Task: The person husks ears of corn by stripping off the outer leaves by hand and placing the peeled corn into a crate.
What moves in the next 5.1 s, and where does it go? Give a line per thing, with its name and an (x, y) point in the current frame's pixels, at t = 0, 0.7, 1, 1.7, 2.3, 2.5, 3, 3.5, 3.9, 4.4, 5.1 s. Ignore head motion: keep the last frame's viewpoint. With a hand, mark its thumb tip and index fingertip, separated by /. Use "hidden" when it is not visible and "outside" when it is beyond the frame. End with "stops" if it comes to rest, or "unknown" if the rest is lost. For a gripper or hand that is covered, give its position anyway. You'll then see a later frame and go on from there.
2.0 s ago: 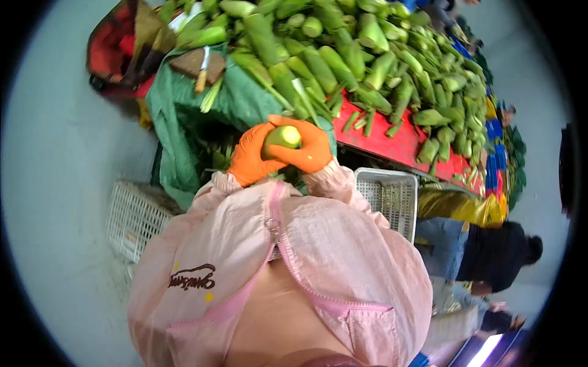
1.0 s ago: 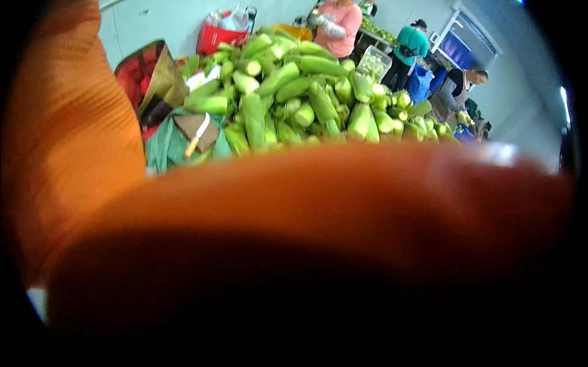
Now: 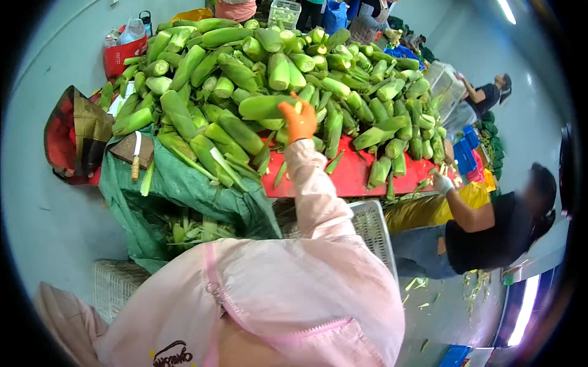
ear of corn: (267, 107) (181, 197) (153, 219) (162, 228) (152, 232) (133, 220) (148, 243) (151, 249) (150, 234) (136, 230) (155, 239)
left hand: (121, 276)/(74, 266) (178, 214)/(136, 145) (178, 220)/(163, 181) (186, 231)/(163, 197) (135, 207)/(141, 188) (102, 207)/(107, 193) (143, 227)/(149, 195) (151, 233)/(159, 200) (157, 221)/(157, 204) (125, 214)/(130, 203) (154, 225)/(158, 200)
right hand: (283, 105)/(294, 96) (194, 197)/(190, 146) (171, 217)/(172, 183) (184, 218)/(189, 223) (183, 210)/(179, 224) (229, 207)/(230, 219) (166, 221)/(167, 221) (170, 227)/(171, 229) (170, 220)/(169, 225) (220, 199)/(220, 206) (169, 213)/(170, 213)

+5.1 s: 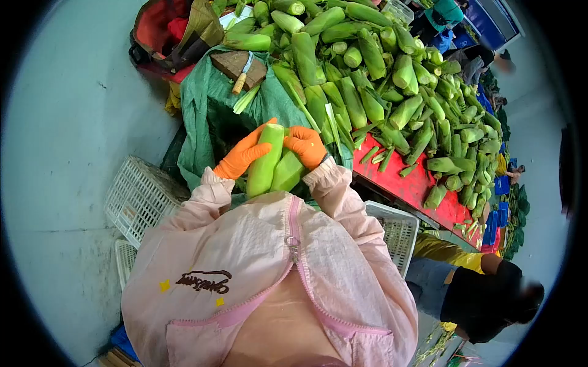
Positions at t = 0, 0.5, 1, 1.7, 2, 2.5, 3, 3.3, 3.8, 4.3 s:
ear of corn: (266, 160) (261, 142) (286, 158) (352, 177) (340, 171) (321, 162) (255, 166) (173, 201) hidden hidden
left hand: (270, 146)/(276, 124) (270, 147)/(266, 122) (300, 158)/(297, 127) (349, 186)/(353, 175) (340, 181)/(342, 163) (323, 169)/(324, 150) (259, 161)/(260, 154) (170, 201)/(171, 197) (148, 172)/(153, 164) (284, 148)/(293, 147)
right hand: (284, 141)/(283, 142) (300, 137)/(297, 136) (290, 144)/(296, 126) (359, 173)/(353, 155) (350, 164)/(348, 151) (343, 136)/(336, 131) (252, 134)/(248, 130) (203, 151)/(203, 144) (267, 161)/(264, 157) (379, 120)/(381, 121)

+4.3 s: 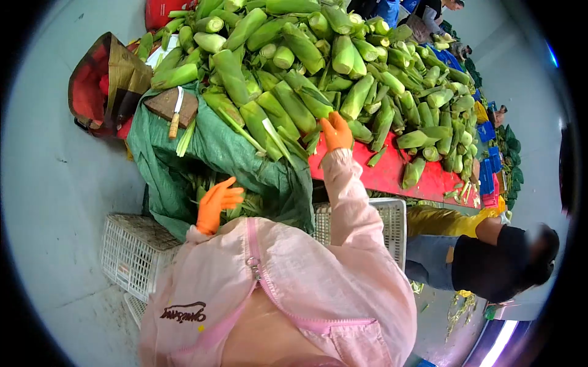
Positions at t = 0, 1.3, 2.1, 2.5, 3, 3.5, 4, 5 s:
ear of corn: (311, 96) (260, 153) (221, 182) (221, 191) (189, 182) (212, 204) (216, 188) (220, 197)
left hand: (224, 186)/(235, 180) (277, 172)/(257, 129) (230, 193)/(208, 159) (195, 184)/(219, 166) (150, 165)/(177, 150) (195, 196)/(213, 180) (212, 180)/(208, 160) (217, 185)/(227, 169)
right hand: (324, 119)/(328, 118) (294, 167)/(294, 153) (240, 182)/(238, 190) (225, 199)/(226, 204) (228, 190)/(230, 196) (215, 191)/(222, 195) (223, 187)/(222, 183) (232, 191)/(230, 184)

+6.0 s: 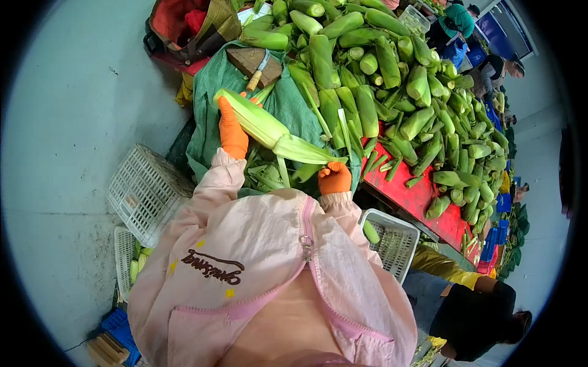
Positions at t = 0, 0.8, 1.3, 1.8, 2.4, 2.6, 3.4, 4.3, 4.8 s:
ear of corn: (252, 119) (279, 143) (284, 152) (285, 159) (288, 154) (291, 154) (250, 119) (240, 127) (255, 139)
left hand: (219, 101)/(245, 94) (270, 118)/(291, 115) (281, 125)/(300, 124) (281, 130)/(303, 134) (282, 128)/(301, 126) (285, 126)/(305, 128) (207, 99)/(238, 93) (201, 99)/(232, 99) (217, 127)/(203, 119)
right hand: (332, 164)/(334, 165) (292, 137)/(297, 136) (298, 143)/(307, 145) (302, 151)/(296, 154) (301, 152)/(296, 158) (304, 151)/(300, 157) (370, 159)/(359, 151) (277, 169)/(272, 157) (275, 135)/(277, 129)

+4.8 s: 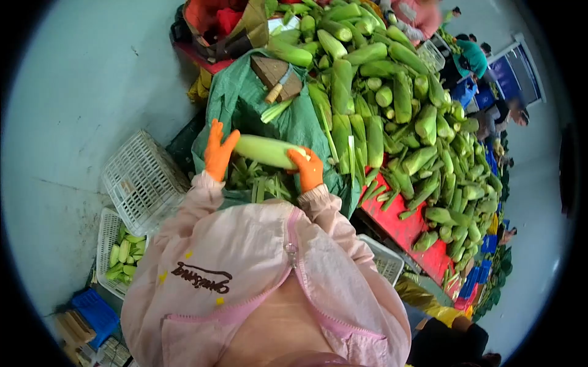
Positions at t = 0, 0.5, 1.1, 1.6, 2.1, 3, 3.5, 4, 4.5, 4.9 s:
ear of corn: (268, 151) (204, 171) (206, 158) (250, 174) (262, 194) (363, 238) hidden hidden hidden hidden
ear of corn: (374, 141) (374, 141) (374, 141) (374, 141) (374, 141) (374, 141) (374, 141) (374, 141) (375, 134) (383, 133)
knife with wooden handle: (279, 85) (276, 85) (260, 104) (258, 176) (270, 195) hidden hidden (286, 70) (286, 77) (286, 77)
left hand: (232, 132)/(218, 121) (213, 166)/(208, 146) (218, 160)/(213, 144) (259, 184)/(257, 164) (268, 202)/(265, 185) (352, 188)/(353, 187) (308, 170)/(310, 176) (231, 175)/(235, 177) (252, 166)/(255, 170) (313, 148)/(312, 123)
right hand: (290, 152)/(291, 146) (272, 85)/(288, 87) (249, 126)/(251, 126) (269, 184)/(272, 175) (276, 197)/(273, 186) (364, 251)/(350, 234) (367, 203)/(361, 194) (291, 76)/(299, 63) (369, 134)/(388, 134) (371, 139)/(393, 125)

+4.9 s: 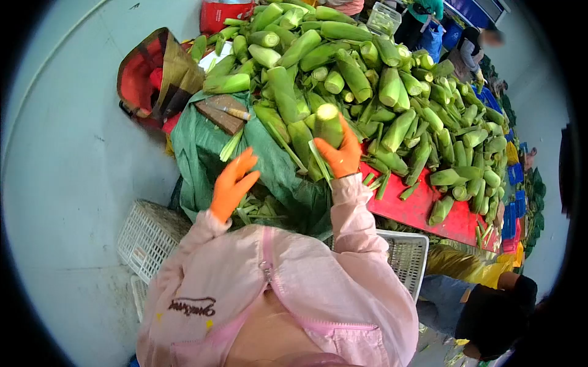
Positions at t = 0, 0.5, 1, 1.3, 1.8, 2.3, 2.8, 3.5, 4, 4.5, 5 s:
ear of corn: (328, 128) (270, 184) (259, 194) (255, 206) (255, 201) (211, 172) (229, 202) (244, 189) (205, 168) (253, 201) (295, 223)
left hand: (256, 177)/(249, 152) (283, 199)/(273, 160) (273, 206)/(258, 171) (260, 199)/(258, 172) (232, 168)/(252, 161) (173, 151)/(199, 141) (221, 176)/(239, 162) (241, 180)/(242, 160) (164, 158)/(187, 147) (248, 174)/(256, 166) (304, 205)/(320, 199)
right hand: (315, 142)/(337, 115) (282, 193)/(284, 193) (272, 195)/(272, 201) (278, 200)/(273, 204) (274, 205)/(276, 214) (282, 239)/(287, 245) (239, 186)/(245, 177) (256, 192)/(255, 193) (319, 210)/(315, 202) (263, 193)/(268, 185) (314, 217)/(314, 209)

